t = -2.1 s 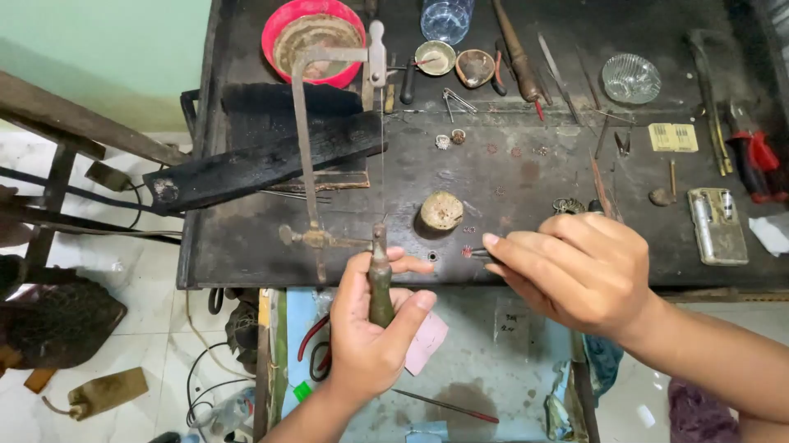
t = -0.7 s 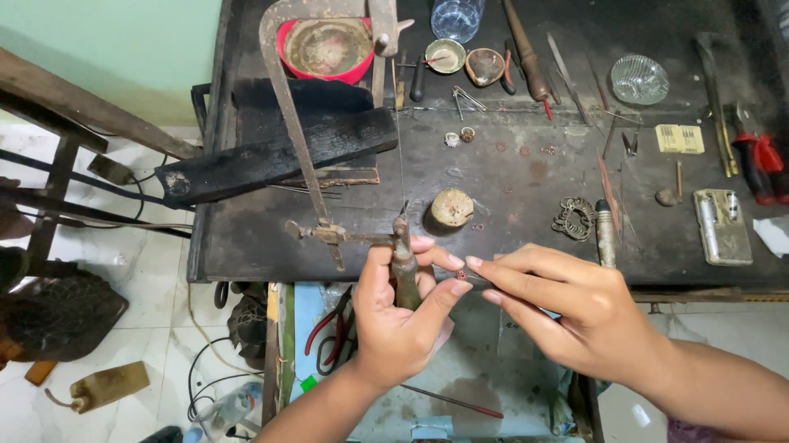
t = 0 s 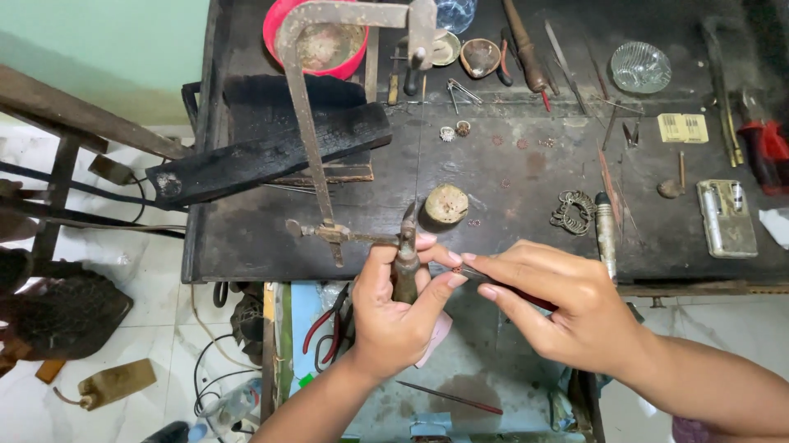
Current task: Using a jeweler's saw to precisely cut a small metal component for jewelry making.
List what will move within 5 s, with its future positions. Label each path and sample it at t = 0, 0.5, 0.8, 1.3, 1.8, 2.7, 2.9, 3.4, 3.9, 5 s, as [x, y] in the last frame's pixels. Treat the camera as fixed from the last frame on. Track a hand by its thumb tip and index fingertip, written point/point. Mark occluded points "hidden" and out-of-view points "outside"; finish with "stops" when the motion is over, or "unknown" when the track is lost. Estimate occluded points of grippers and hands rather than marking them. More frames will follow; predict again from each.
jeweler's saw: [370, 237] [377, 231] [382, 235] [458, 263] stops
small red-handled pliers: [508, 288] [507, 278] [515, 219] [480, 215] stops
small copper jewelry component: [456, 269] [459, 258] [479, 198] [458, 203] stops
left hand: [455, 274]/[427, 248] [456, 267]/[430, 241] [407, 285]/[420, 271] [448, 303]/[442, 258] [443, 298]/[442, 255] stops
right hand: [484, 292]/[470, 262] [486, 281]/[476, 258] [503, 216]/[501, 188] [476, 211]/[469, 208] [474, 212]/[468, 208] [473, 215]/[471, 211] [475, 214]/[473, 212] [474, 214]/[470, 208] stops

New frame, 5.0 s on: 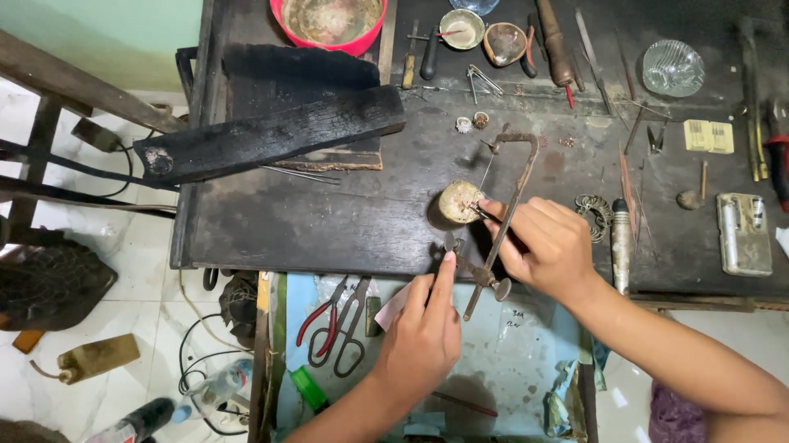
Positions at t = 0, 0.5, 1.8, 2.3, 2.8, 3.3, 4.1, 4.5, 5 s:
jeweler's saw: [470, 265] [476, 262] [479, 263] [480, 264] [475, 273] [479, 272] [474, 282] [477, 278] [470, 292]
left hand: [445, 304]/[451, 259] [450, 303]/[454, 257] [452, 306]/[455, 258] [451, 310]/[455, 258] [446, 315]/[450, 267] [449, 316]/[453, 265] [447, 324]/[448, 274] [449, 321]/[451, 269] [441, 333]/[446, 283]

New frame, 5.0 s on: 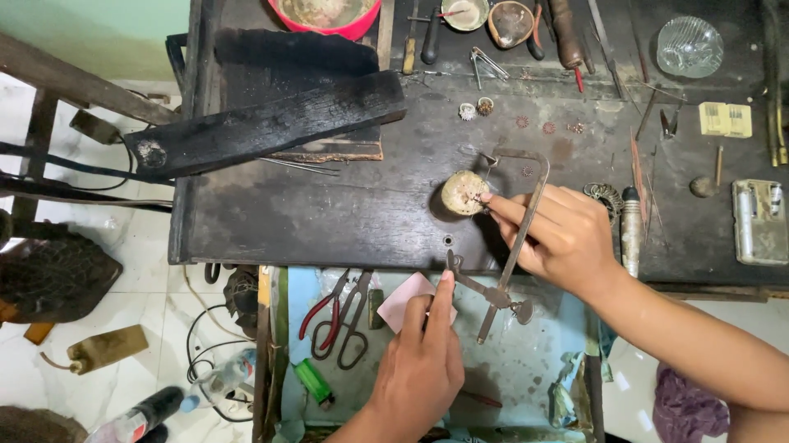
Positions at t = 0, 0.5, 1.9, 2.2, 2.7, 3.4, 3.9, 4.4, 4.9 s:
jeweler's saw: [475, 285] [477, 285] [468, 298] [467, 296] [468, 295] [462, 294] [395, 237] [411, 247] [418, 230]
small red-handled pliers: [496, 212] [501, 210] [500, 213] [499, 211] [498, 210] [496, 208] [522, 250] [525, 297] [522, 287]
small copper jewelry component: [477, 198] [478, 197] [479, 200] [478, 197] [476, 197] [474, 196] [501, 240] [492, 284] [487, 269]
left hand: [445, 328]/[449, 277] [451, 329]/[453, 277] [437, 336]/[443, 288] [438, 337]/[445, 287] [434, 335]/[441, 287] [430, 329]/[437, 286] [471, 293]/[464, 264] [489, 284]/[489, 277] [482, 270]/[486, 261]
right hand: [500, 211]/[489, 204] [497, 212]/[497, 200] [494, 213]/[495, 200] [495, 215]/[495, 198] [495, 214]/[494, 194] [493, 215]/[494, 194] [517, 251]/[520, 235] [512, 293]/[509, 271] [506, 281]/[502, 262]

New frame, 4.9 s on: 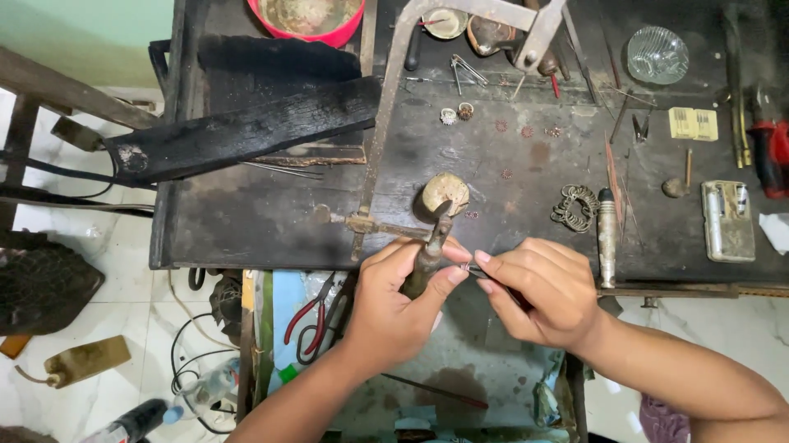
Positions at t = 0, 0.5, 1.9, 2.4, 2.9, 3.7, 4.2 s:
jeweler's saw: [397, 230] [445, 284] [468, 261] [466, 261] [467, 262] [465, 263] [467, 281]
small red-handled pliers: [499, 284] [477, 211] stops
small copper jewelry component: [465, 267] [458, 198] stops
left hand: [459, 267]/[464, 259] [425, 323]/[418, 276] [440, 310]/[442, 256] [439, 309]/[442, 256] [438, 308]/[442, 255] [438, 307]/[441, 258] [435, 328]/[439, 275]
right hand: [484, 279]/[480, 261] [477, 209]/[471, 199] [488, 211]/[469, 206] [485, 217]/[472, 208] stops

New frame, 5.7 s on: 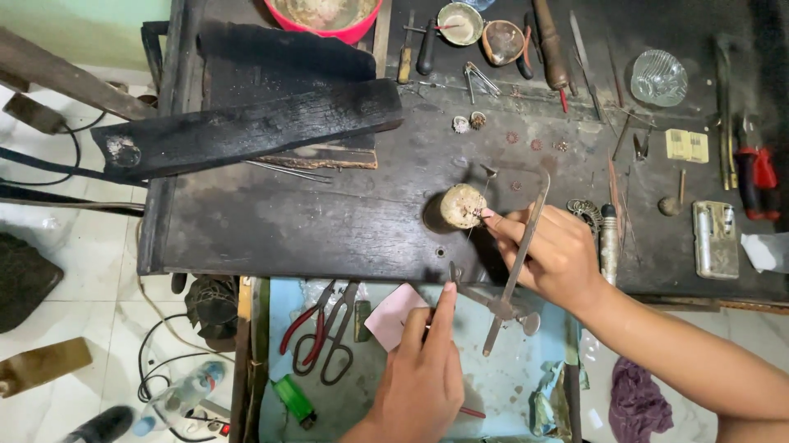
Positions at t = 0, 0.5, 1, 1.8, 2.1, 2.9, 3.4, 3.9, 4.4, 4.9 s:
jeweler's saw: [480, 297] [471, 312] [440, 301] [430, 253] [429, 244] [429, 235] [455, 292] [481, 270] [486, 271] [489, 268]
small red-handled pliers: [494, 225] [494, 222] [502, 221] [537, 314] [532, 305] [537, 287] [502, 222] stops
small copper jewelry component: [477, 213] [477, 210] [482, 208] [507, 302] [501, 293] [491, 260] [479, 209] stops
left hand: [444, 342]/[451, 289] [435, 351]/[447, 303] [433, 344]/[429, 306] [504, 304]/[503, 293] [501, 297]/[494, 285] [484, 280]/[477, 265] [435, 336]/[439, 283] [447, 325]/[454, 264] [455, 327]/[458, 263] [458, 324]/[462, 263]
right hand: [504, 231]/[491, 220] [503, 233]/[494, 223] [498, 223]/[496, 215] [527, 317]/[529, 301] [522, 314]/[524, 301] [518, 280]/[512, 266] [503, 224]/[492, 214] [500, 224]/[490, 218] stops

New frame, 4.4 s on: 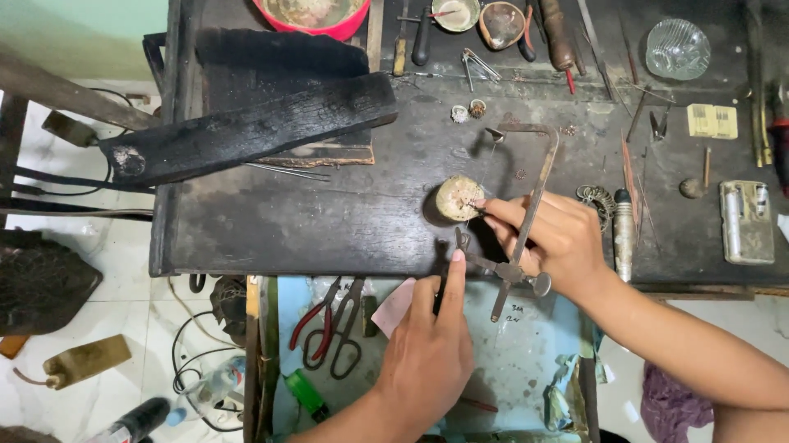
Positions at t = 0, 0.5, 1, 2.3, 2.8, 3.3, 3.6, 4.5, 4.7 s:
jeweler's saw: [486, 263] [489, 260] [488, 258] [478, 291] [464, 308] [481, 280] [481, 279] [474, 292] [468, 306]
left hand: [456, 321]/[457, 257] [459, 318]/[460, 256] [458, 310]/[460, 253] [450, 342]/[450, 283] [443, 356]/[442, 300] [454, 330]/[454, 275] [451, 327]/[454, 271] [447, 340]/[448, 284] [443, 351]/[443, 293]

